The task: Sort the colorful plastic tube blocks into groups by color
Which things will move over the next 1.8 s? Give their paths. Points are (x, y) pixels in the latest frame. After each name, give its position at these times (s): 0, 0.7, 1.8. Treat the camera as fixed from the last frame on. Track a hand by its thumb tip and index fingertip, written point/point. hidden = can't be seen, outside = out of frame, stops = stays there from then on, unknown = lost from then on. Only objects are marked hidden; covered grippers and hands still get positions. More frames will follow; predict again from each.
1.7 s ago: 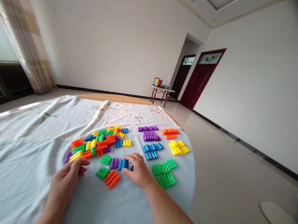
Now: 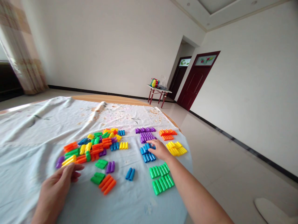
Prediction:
right hand: (150, 150)/(146, 142) (151, 149)/(145, 145) (108, 197)/(102, 184)

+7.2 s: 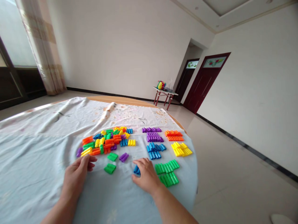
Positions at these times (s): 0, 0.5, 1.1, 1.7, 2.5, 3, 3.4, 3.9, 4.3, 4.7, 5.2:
blue tube block: (137, 170) (135, 168) (134, 168) (135, 167) (163, 154) stops
right hand: (133, 175)/(132, 163) (133, 176)/(132, 161) (130, 175)/(131, 165) (137, 172)/(135, 161) (167, 157)/(162, 152) (166, 157)/(164, 153) (169, 152)/(164, 149) (170, 150)/(164, 145) (131, 164)/(136, 171) (129, 172)/(135, 177) (128, 171)/(135, 178)

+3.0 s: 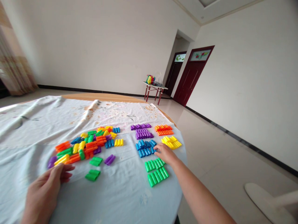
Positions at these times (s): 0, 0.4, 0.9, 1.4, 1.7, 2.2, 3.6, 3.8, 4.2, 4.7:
yellow tube block: (119, 142) (119, 142) (119, 142) (119, 142) (119, 142) (119, 142) (119, 142) (119, 142) (119, 142) (120, 152)
bunch of mixed-color tube blocks: (78, 150) (78, 150) (78, 150) (78, 150) (78, 150) (78, 150) (86, 173) (82, 174) stops
left hand: (64, 165)/(68, 168) (64, 164)/(69, 168) (64, 165)/(70, 168) (61, 166)/(68, 170) (60, 167)/(67, 170) (55, 169)/(65, 171) (83, 158)/(87, 154) (77, 150)/(75, 146) (112, 144)/(113, 138) (121, 155)/(125, 152)
right hand: (155, 153)/(153, 150) (159, 148)/(154, 145) (159, 145)/(154, 141) (115, 169)/(122, 174) (114, 176)/(121, 181) stops

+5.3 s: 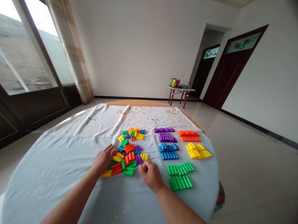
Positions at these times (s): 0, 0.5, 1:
left hand: (115, 149)/(116, 146) (102, 154)/(106, 153) (102, 155)/(106, 155)
right hand: (141, 166)/(146, 173) (142, 164)/(143, 159) (146, 165)/(143, 163)

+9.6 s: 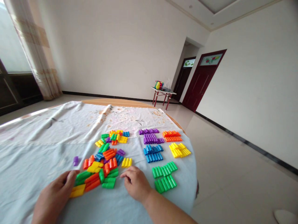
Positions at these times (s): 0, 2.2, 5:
yellow tube block: (127, 162) (127, 162) (183, 148)
right hand: (127, 178)/(119, 179) (157, 137)/(153, 134) (189, 153)/(182, 145)

